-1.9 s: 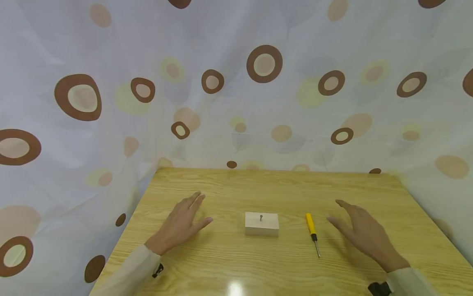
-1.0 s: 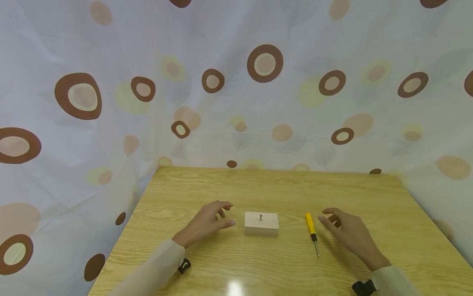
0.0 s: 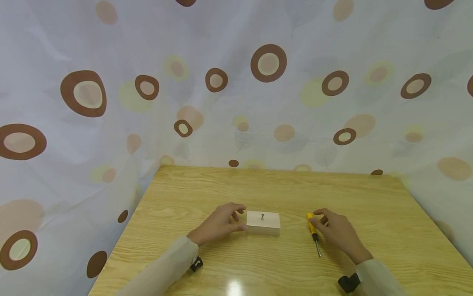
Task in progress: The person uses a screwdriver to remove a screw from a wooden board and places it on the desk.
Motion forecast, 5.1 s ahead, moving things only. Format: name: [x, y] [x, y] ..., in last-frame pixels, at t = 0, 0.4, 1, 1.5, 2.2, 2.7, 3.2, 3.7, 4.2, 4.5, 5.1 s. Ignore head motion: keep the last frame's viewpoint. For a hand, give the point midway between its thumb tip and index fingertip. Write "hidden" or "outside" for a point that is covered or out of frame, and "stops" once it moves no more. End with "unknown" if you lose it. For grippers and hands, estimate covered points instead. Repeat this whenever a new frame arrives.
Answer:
yellow-handled screwdriver: [314, 233] [314, 233] [314, 233] [315, 232] [308, 221] [303, 213] [296, 203] [285, 197] [276, 195] [270, 196] [265, 198]
right hand: [313, 213] [311, 213] [309, 213] [309, 211] [303, 200] [300, 192] [296, 185] [288, 180] [281, 179] [277, 180] [270, 184]

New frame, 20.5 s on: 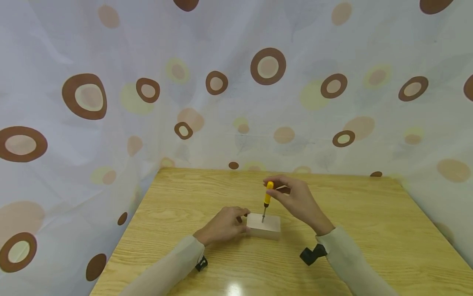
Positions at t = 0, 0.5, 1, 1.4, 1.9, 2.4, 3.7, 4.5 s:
yellow-handled screwdriver: [267, 200] [267, 199] [268, 199] [267, 201] [265, 200] [268, 200] [269, 197] [280, 201]
right hand: [270, 186] [272, 183] [271, 183] [270, 185] [270, 186] [270, 184] [273, 181] [283, 180]

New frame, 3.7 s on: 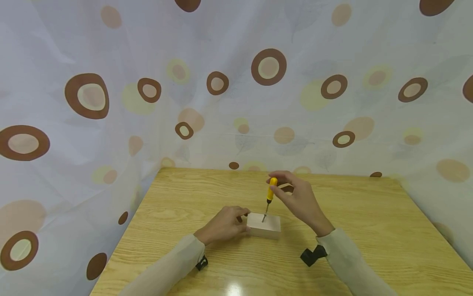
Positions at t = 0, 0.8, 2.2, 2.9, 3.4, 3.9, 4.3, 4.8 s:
yellow-handled screwdriver: [270, 197] [280, 200] [306, 208] [321, 218] [327, 224] [327, 227] [327, 229] [326, 231]
right hand: [274, 180] [284, 180] [307, 187] [320, 195] [324, 200] [324, 203] [322, 204] [321, 207]

